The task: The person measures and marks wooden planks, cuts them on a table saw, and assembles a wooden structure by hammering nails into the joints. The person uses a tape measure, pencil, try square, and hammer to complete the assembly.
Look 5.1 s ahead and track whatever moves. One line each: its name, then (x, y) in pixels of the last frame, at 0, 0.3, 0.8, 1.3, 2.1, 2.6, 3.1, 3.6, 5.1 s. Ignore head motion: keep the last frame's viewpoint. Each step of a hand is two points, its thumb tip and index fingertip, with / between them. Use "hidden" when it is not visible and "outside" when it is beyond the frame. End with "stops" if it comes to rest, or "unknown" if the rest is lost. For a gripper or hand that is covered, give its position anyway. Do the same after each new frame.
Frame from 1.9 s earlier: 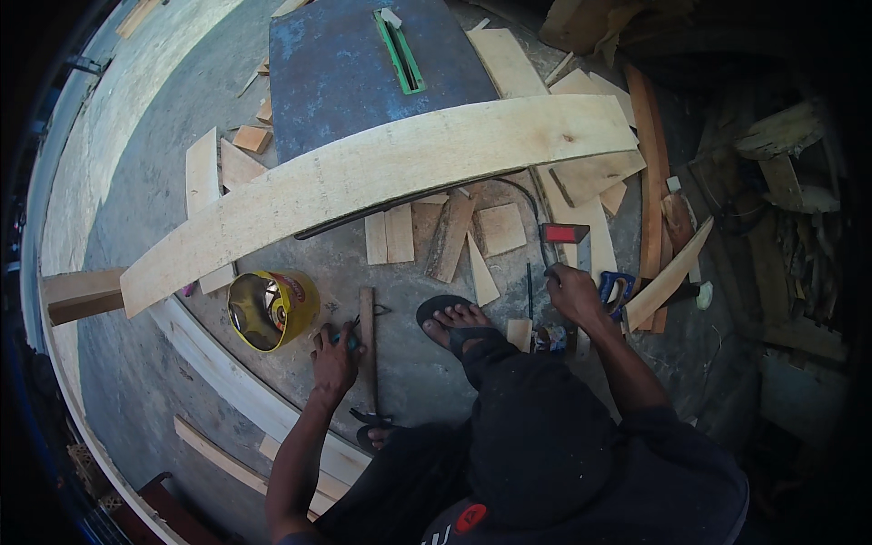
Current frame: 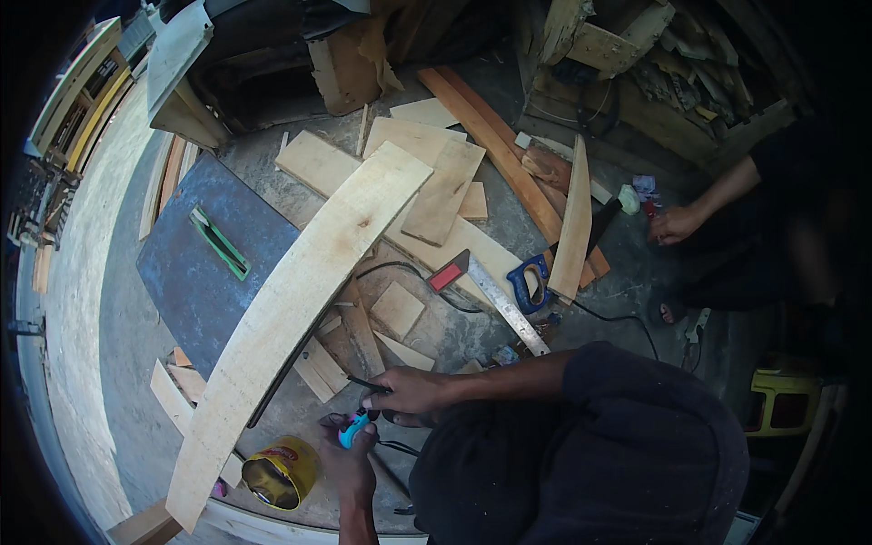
blue tape measure: (354, 428) (360, 433) (293, 466) (260, 459) (244, 398) (245, 393) (244, 400) (239, 410) (239, 407)
dark pencil: (371, 386) (365, 393) (387, 323) (396, 229) (362, 238) (259, 334) (231, 350) (246, 319) (282, 343)
left hand: (369, 425)/(347, 416) (376, 426)/(348, 414) (306, 461)/(303, 464) (268, 445)/(263, 451) (244, 388)/(235, 403) (244, 389)/(237, 411) (243, 398)/(225, 414) (236, 409)/(221, 423) (236, 407)/(223, 421)
right hand: (367, 408)/(367, 405) (361, 422)/(371, 417) (377, 356)/(385, 356) (380, 259)/(393, 265) (360, 231)/(341, 212) (210, 361)/(226, 363) (219, 390)/(235, 375) (230, 359)/(250, 347) (239, 367)/(254, 354)

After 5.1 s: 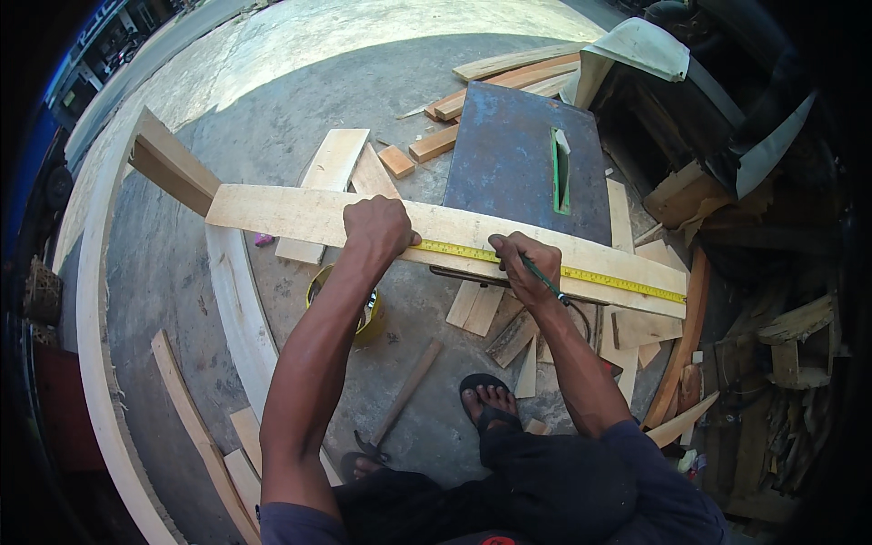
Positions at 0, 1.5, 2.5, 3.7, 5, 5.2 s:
long pale wooden plank: (454, 240) (454, 240) (494, 271) stops
blue tape measure: (398, 241) (447, 353) (454, 364) stops
dark pencil: (537, 274) (577, 423) (589, 440) (570, 329) (605, 348) (557, 366)
red-handled try square: (612, 381) (612, 381) (578, 356) (526, 288) (531, 290) (531, 284)
left hand: (419, 242)/(388, 231) (498, 352)/(476, 340) (472, 255)/(460, 231) (505, 313)/(526, 238) (505, 307)/(536, 256) (507, 308)/(535, 253)
right hand: (494, 239)/(504, 248) (581, 417)/(598, 410) (571, 421)/(584, 407) (541, 298)/(553, 306) (578, 331)/(574, 330) (550, 340)/(541, 347)

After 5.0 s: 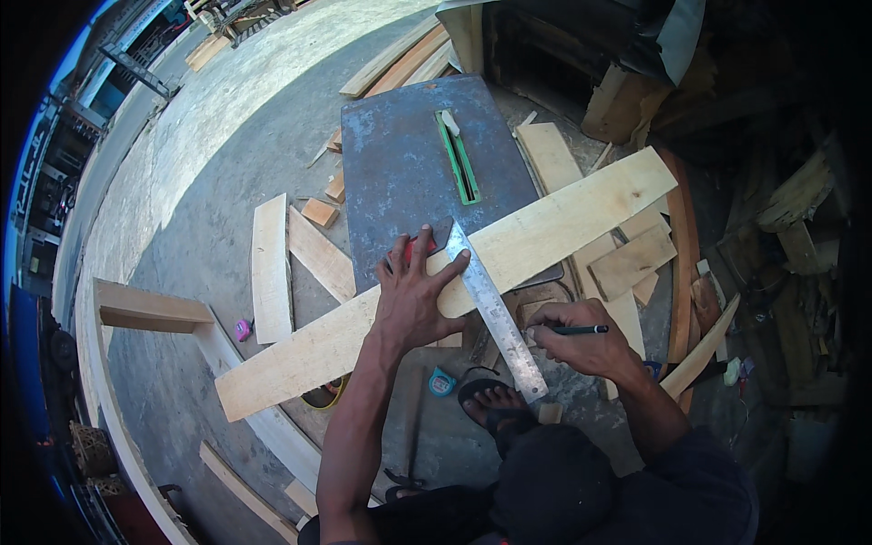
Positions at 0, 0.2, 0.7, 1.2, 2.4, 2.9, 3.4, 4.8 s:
long pale wooden plank: (461, 270) (460, 267) (461, 274) (461, 260) (455, 227) (454, 221) (453, 216) (452, 194)
dark pencil: (570, 330) (528, 361) (567, 394) (597, 419) (597, 419) (597, 419) (597, 419) hidden
red-handled try square: (481, 289) (479, 283) (596, 394) (562, 380) stops
left hand: (456, 322)/(464, 259) (458, 321)/(462, 257) (368, 274)/(344, 273) (365, 234)/(343, 245) (359, 199)/(344, 219) (355, 194)/(341, 212) (354, 190)/(340, 204) (356, 172)/(343, 191)
right hand: (530, 325)/(531, 320) (510, 340)/(507, 346) (617, 435)/(627, 426) (551, 198)/(556, 196) (521, 173)/(532, 178) (519, 169)/(530, 174) (518, 162)/(529, 168) (516, 138)/(535, 152)

